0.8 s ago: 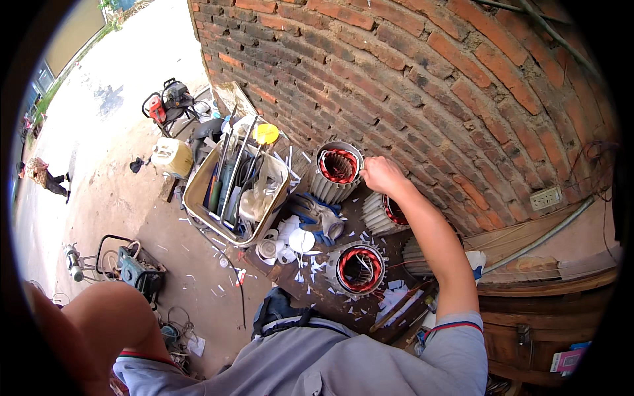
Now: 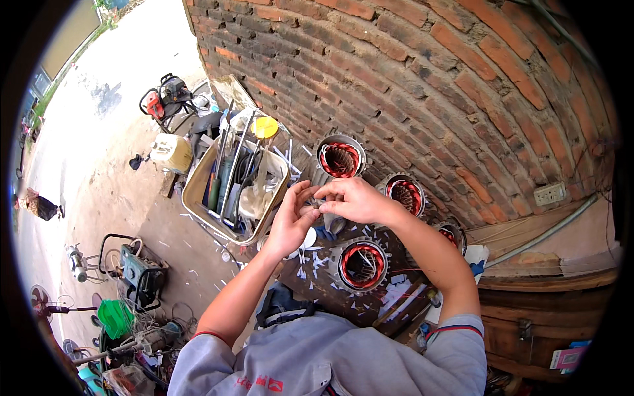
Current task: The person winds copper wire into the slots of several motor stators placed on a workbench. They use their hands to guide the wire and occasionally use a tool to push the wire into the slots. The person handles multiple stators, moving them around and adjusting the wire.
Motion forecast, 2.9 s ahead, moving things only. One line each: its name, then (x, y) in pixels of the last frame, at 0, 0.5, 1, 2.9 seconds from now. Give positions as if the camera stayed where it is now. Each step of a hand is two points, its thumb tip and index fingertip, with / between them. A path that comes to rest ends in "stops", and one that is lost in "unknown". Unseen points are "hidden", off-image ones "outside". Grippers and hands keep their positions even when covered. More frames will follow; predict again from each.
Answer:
thin strand of wire: (315, 202) (319, 197) (296, 217) (411, 291)
left hand: (316, 210)/(309, 184) (314, 239)/(310, 219) (264, 279)/(262, 272) (368, 288)/(368, 283)
right hand: (325, 207)/(322, 199) (328, 166)/(329, 162) (325, 166)/(323, 161) (451, 297)/(451, 309)

